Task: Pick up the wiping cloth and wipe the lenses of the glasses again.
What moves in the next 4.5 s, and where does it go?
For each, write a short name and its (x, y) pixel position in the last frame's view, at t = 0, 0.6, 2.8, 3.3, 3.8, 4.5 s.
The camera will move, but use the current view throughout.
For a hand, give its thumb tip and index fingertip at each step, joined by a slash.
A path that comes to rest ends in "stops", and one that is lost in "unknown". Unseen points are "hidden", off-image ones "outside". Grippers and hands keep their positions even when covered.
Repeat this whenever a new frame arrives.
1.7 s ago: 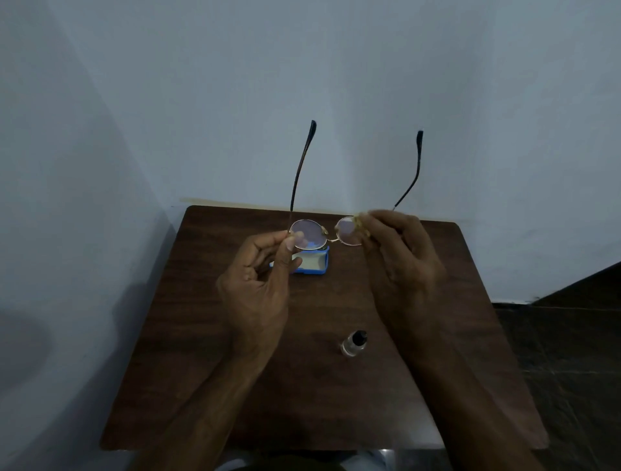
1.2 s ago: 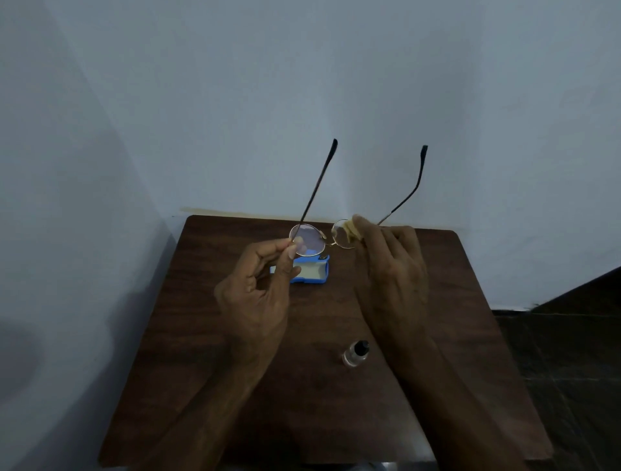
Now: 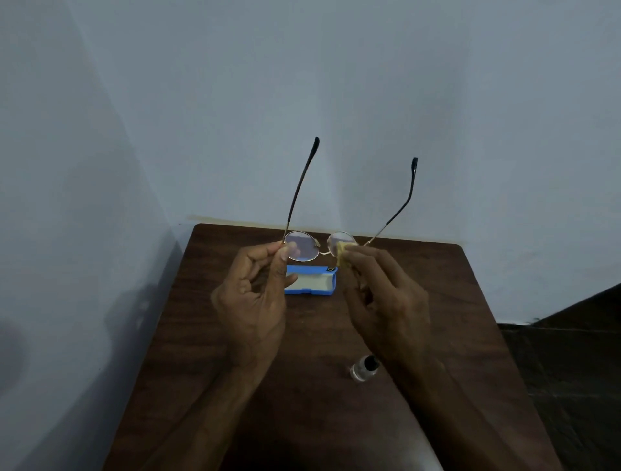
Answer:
wire-rimmed glasses: (324, 251) (325, 243) hidden (329, 253) (339, 250) (352, 260)
yellow wiping cloth: (343, 250) (311, 260) hidden (341, 267) (345, 261) (366, 267)
right hand: (346, 275)/(346, 253) (318, 261)/(316, 251) unknown

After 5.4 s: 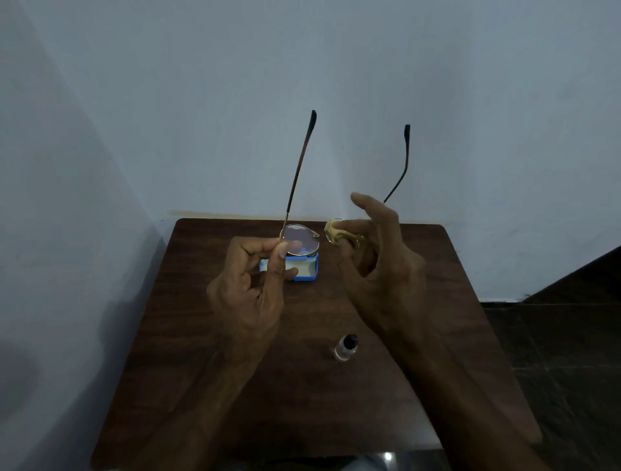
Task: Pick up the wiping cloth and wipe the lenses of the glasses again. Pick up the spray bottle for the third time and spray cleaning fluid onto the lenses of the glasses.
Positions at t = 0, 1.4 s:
wire-rimmed glasses: (323, 240) (307, 255)
yellow wiping cloth: (340, 233) (374, 334)
left hand: (279, 244)/(273, 235) (264, 261)/(264, 258)
right hand: (340, 245)/(363, 199) (380, 339)/(379, 339)

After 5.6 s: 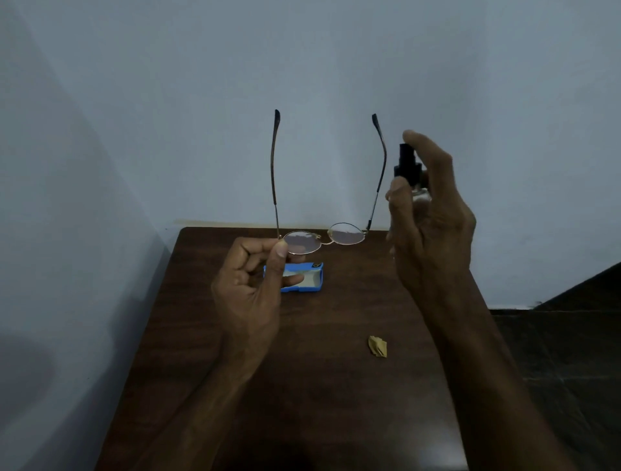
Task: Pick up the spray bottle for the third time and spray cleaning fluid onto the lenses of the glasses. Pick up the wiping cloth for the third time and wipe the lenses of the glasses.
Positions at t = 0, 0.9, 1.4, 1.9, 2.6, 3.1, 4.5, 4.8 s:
wire-rimmed glasses: (325, 242) (322, 238) (324, 252) (320, 252) (311, 248) (309, 248) (304, 263) (306, 265)
yellow wiping cloth: (377, 346) (377, 346) (377, 346) (377, 346) (377, 346) (377, 346) (376, 255) (352, 241)
small clear spray bottle with black top: (409, 186) (410, 269) (423, 216) (416, 212) (362, 351) (356, 356) stops
left hand: (279, 242)/(279, 240) (265, 241)/(270, 243) (268, 255)/(272, 252) (265, 254)/(266, 252) (256, 248)/(260, 247) (255, 247)/(260, 245) (249, 257)/(253, 258) (253, 261)/(258, 262)
right hand: (408, 180)/(418, 135) (387, 257)/(393, 225) (404, 198)/(412, 171) (404, 190)/(412, 163) (355, 344)/(359, 333) (391, 346)/(393, 327) (396, 257)/(385, 252) (380, 240)/(370, 237)

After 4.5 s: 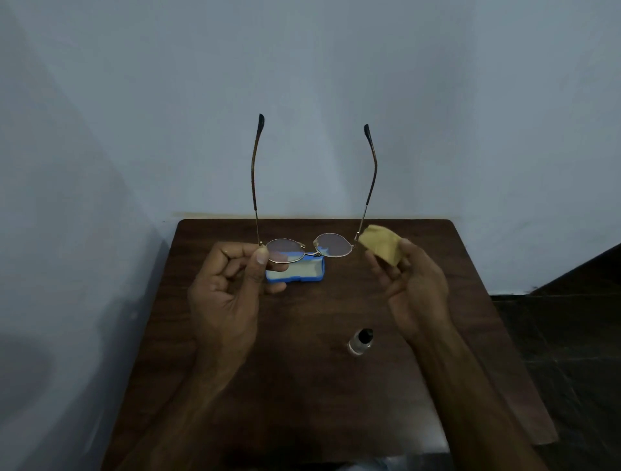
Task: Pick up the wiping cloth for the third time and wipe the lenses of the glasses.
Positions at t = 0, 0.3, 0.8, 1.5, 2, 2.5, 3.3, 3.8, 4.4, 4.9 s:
wire-rimmed glasses: (310, 252) (313, 254) (319, 256) (335, 250) (329, 262) (320, 265) (334, 258) (340, 277) (315, 271) (312, 255)
yellow wiping cloth: (381, 243) (360, 228) (360, 237) (386, 204) (389, 168) (378, 171) (378, 230) (413, 176) (401, 175) (403, 169)
left hand: (254, 247)/(258, 248) (259, 251)/(264, 252) (264, 254)/(269, 255) (279, 249)/(278, 252) (281, 268)/(281, 263) (272, 263)/(270, 264) (281, 255)/(280, 259) (295, 277)/(290, 278) (259, 259)/(264, 256) (315, 267)/(316, 249)
right hand: (400, 244)/(389, 240) (387, 226)/(376, 224) (365, 244)/(372, 236) (390, 207)/(435, 175) (397, 158)/(440, 133) (390, 160)/(416, 135) (381, 228)/(408, 197) (411, 165)/(453, 134) (403, 166)/(434, 134) (407, 160)/(457, 119)

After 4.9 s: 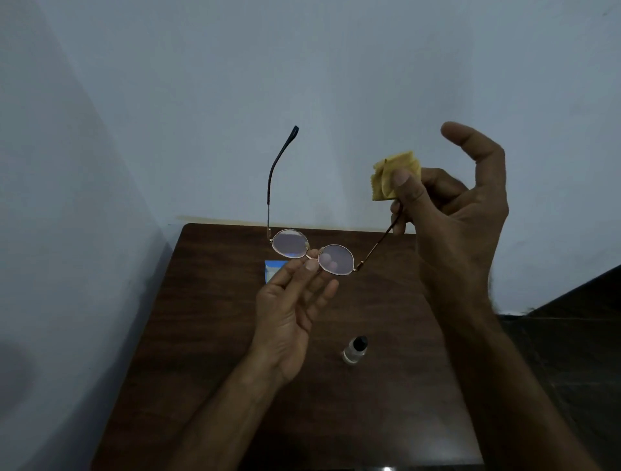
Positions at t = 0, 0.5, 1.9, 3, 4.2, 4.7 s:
wire-rimmed glasses: (312, 254) (299, 265) (287, 277) (291, 280) (282, 293) (248, 287)
yellow wiping cloth: (394, 176) (392, 188) (266, 245) (272, 236) (315, 186) (306, 321)
left hand: (314, 267)/(316, 251) (297, 269)/(302, 265) (292, 283)/(289, 279) (299, 288)/(292, 278) (282, 298)/(282, 295) (247, 290)/(248, 288)
right hand: (401, 171)/(446, 137) (411, 183)/(416, 166) (269, 262)/(289, 233) (273, 244)/(309, 215) (323, 190)/(348, 174) (310, 326)/(310, 317)

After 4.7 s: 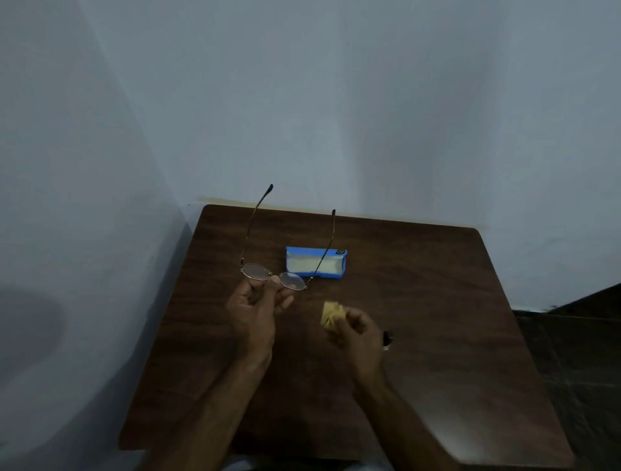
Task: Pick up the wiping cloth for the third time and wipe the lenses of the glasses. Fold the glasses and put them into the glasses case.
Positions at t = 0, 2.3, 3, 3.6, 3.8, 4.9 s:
wire-rimmed glasses: (275, 277) (293, 250) (304, 249) (307, 255) (311, 256) (310, 266)
yellow wiping cloth: (333, 315) (323, 354) stops
left hand: (273, 280)/(274, 278) (304, 263)/(303, 262) (299, 254)/(299, 256) (304, 261)/(307, 258) (309, 263)/(310, 260) (308, 270)/(313, 272)
right hand: (336, 319)/(336, 310) (291, 193)/(289, 165) (328, 253)/(329, 249) (381, 248)/(385, 238) (374, 245)/(380, 230) (344, 286)/(345, 269)

